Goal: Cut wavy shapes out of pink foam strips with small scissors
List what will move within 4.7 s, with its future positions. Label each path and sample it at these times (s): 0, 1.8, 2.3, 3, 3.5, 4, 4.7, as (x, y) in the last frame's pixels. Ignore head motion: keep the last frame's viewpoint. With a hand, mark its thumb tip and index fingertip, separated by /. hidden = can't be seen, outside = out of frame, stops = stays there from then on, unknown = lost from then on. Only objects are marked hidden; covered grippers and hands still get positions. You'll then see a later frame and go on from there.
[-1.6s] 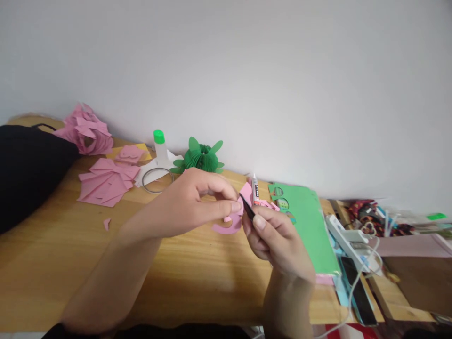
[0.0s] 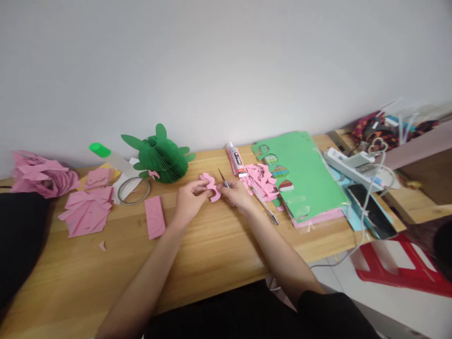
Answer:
small black scissors: (225, 181) (231, 177) (230, 177) (229, 178) (229, 173) (227, 127) (193, 155)
pink foam strip with drawn waves: (155, 217) (155, 217) (155, 216) (158, 222) (178, 176) (78, 123) (75, 121)
left hand: (212, 191)/(211, 183) (153, 211)/(152, 197) (158, 215)/(153, 197) (152, 199)/(146, 212) (159, 156)/(155, 172) (128, 132)/(141, 156) (132, 129)/(145, 152)
right hand: (214, 185)/(217, 191) (219, 180)/(219, 179) unknown

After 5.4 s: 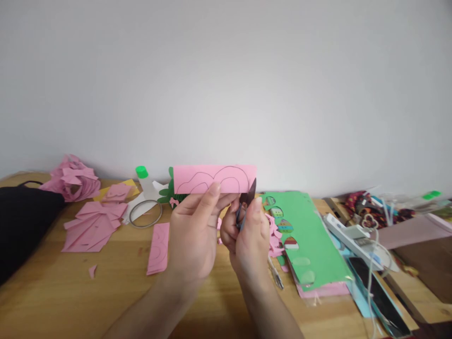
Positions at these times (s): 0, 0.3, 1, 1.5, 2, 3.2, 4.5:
left hand: (223, 181)/(223, 199) (224, 181)/(223, 197) (220, 181)/(219, 199) (220, 181)/(216, 200) (217, 181)/(216, 201) (218, 183)/(215, 202) (220, 184)/(221, 196)

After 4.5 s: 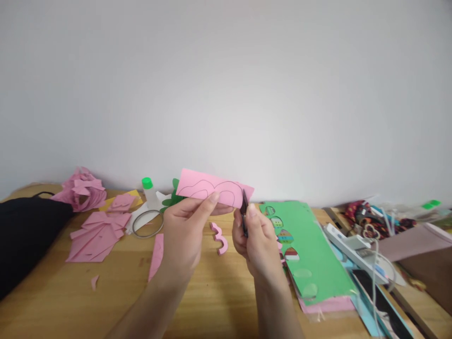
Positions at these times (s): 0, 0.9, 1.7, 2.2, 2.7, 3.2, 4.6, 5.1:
small black scissors: (244, 210) (245, 212) (246, 213) (246, 216) (247, 216) (247, 218) (247, 222) (245, 222)
left hand: (220, 194)/(221, 205) (218, 196)/(223, 205) (221, 198)/(224, 207) (218, 198)/(222, 209) (217, 204)/(221, 214) (217, 201)/(220, 215) (218, 207)/(215, 222) (218, 204)/(213, 223)
right hand: (249, 203)/(237, 227) (247, 204)/(239, 228) (249, 206)/(240, 232) (247, 208)/(244, 238) (249, 208)/(244, 236) (249, 209)/(246, 240) (247, 215)/(247, 247) (247, 215)/(246, 246)

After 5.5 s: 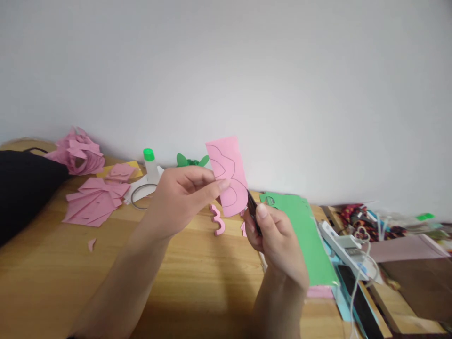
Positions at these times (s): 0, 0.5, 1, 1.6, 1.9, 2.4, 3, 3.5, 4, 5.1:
small black scissors: (253, 210) (252, 211) (250, 210) (249, 212) (248, 213) (248, 212) (248, 213) (247, 215) (246, 216) (245, 219)
pink foam strip with drawn waves: (228, 176) (230, 183) (231, 183) (233, 185) (234, 186) (234, 187) (235, 193) (236, 194) (236, 196) (235, 198)
left hand: (228, 183)/(222, 200) (230, 189)/(217, 208) (229, 187)/(216, 207) (230, 188)/(214, 207) (231, 192)/(215, 215) (228, 192)/(216, 213) (230, 195)/(219, 214) (233, 195)/(221, 212) (233, 194)/(227, 212) (230, 195)/(222, 214)
right hand: (257, 203)/(255, 237) (255, 204)/(251, 235) (254, 204)/(253, 237) (253, 206)/(251, 238) (252, 207)/(251, 239) (252, 209)/(253, 241) (251, 209)/(251, 240) (250, 210)/(252, 242) stops

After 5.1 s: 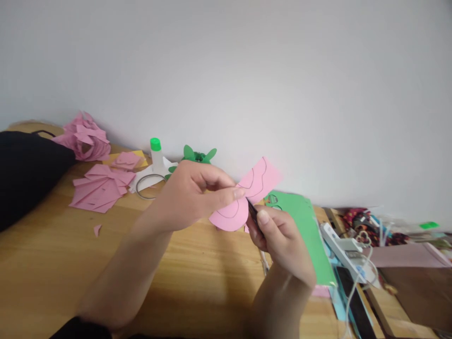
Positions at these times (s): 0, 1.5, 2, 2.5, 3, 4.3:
small black scissors: (254, 215) (270, 223) (266, 221) (263, 215) (264, 214) (263, 218)
pink foam strip with drawn waves: (246, 193) (255, 183) (263, 190) stops
left hand: (241, 189)/(233, 208) (258, 182)/(251, 211) (262, 190)/(240, 220) (261, 189)/(252, 220) (260, 188)/(258, 220) (259, 182)/(248, 216)
right hand: (258, 208)/(261, 240) (273, 197)/(255, 225) (262, 200)/(252, 225) (260, 196)/(253, 221) (263, 196)/(253, 222) (259, 196)/(254, 225)

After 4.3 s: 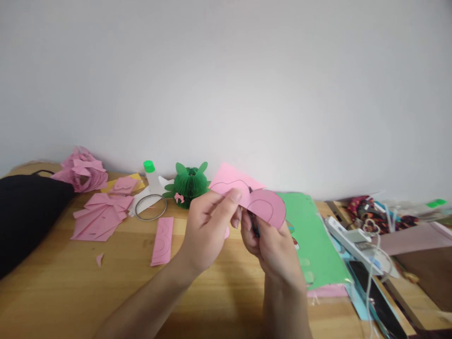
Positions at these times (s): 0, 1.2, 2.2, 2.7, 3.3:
small black scissors: (254, 223) (256, 229) (257, 201) stops
pink foam strip with drawn waves: (246, 195) (246, 199) (250, 207) stops
right hand: (247, 202)/(247, 232) (246, 218)/(250, 235) (247, 215)/(262, 244) (258, 203)/(256, 236) (264, 203)/(251, 233)

